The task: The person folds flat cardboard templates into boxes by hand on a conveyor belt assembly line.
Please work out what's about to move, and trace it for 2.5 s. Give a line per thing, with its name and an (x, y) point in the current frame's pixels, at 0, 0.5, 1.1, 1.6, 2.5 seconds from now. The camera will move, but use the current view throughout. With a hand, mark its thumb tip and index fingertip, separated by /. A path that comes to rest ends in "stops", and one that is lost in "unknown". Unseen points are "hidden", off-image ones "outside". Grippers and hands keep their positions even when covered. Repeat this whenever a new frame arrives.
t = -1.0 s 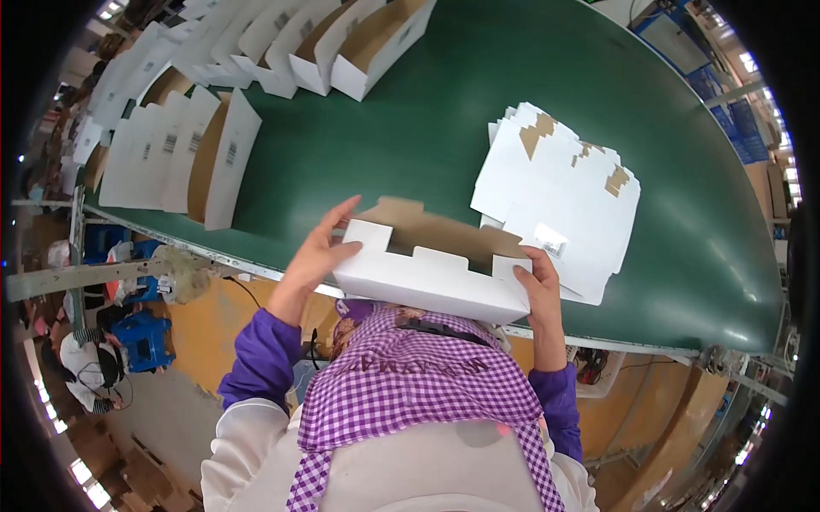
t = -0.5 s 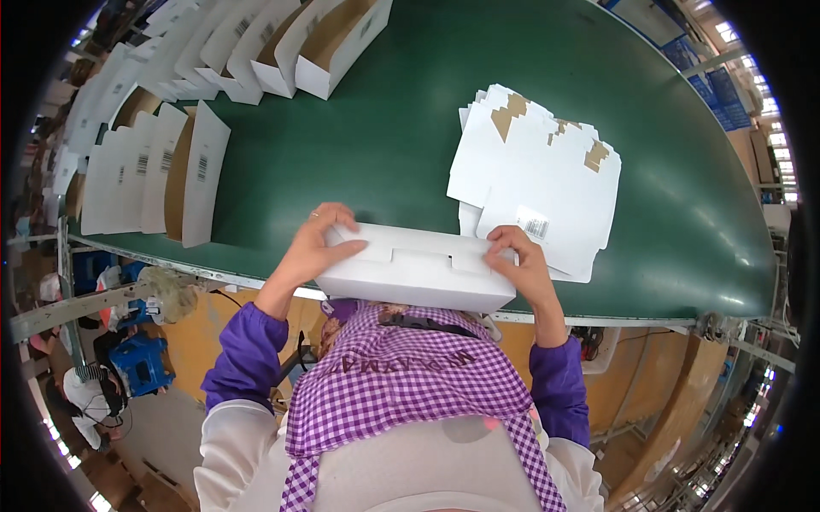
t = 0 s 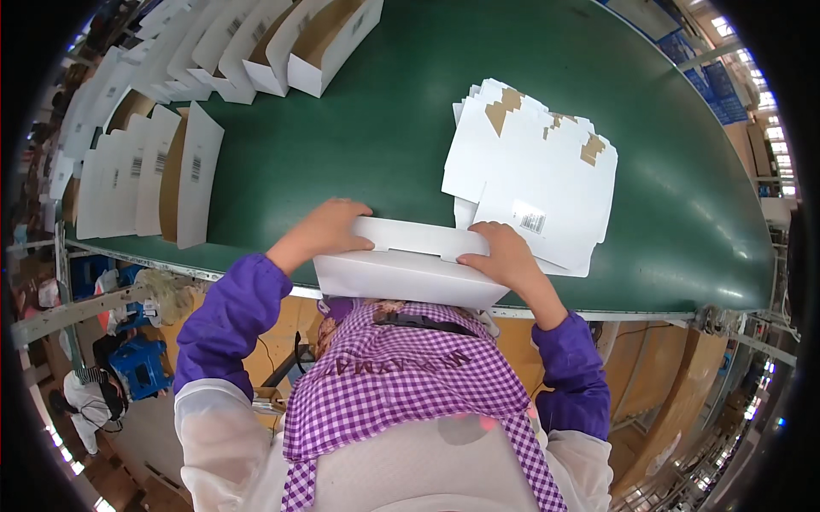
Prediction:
white folded cardboard box: (413, 261) (395, 246) (298, 180) (221, 153) (217, 167)
left hand: (369, 248)/(366, 214) (300, 215)/(315, 213) (286, 217)/(283, 211) (212, 167)/(191, 147) (443, 168)/(427, 146)
right hand: (463, 260)/(471, 233) (465, 291)/(458, 218) (396, 211)/(397, 187) (482, 223)/(479, 209) (567, 216)/(585, 216)

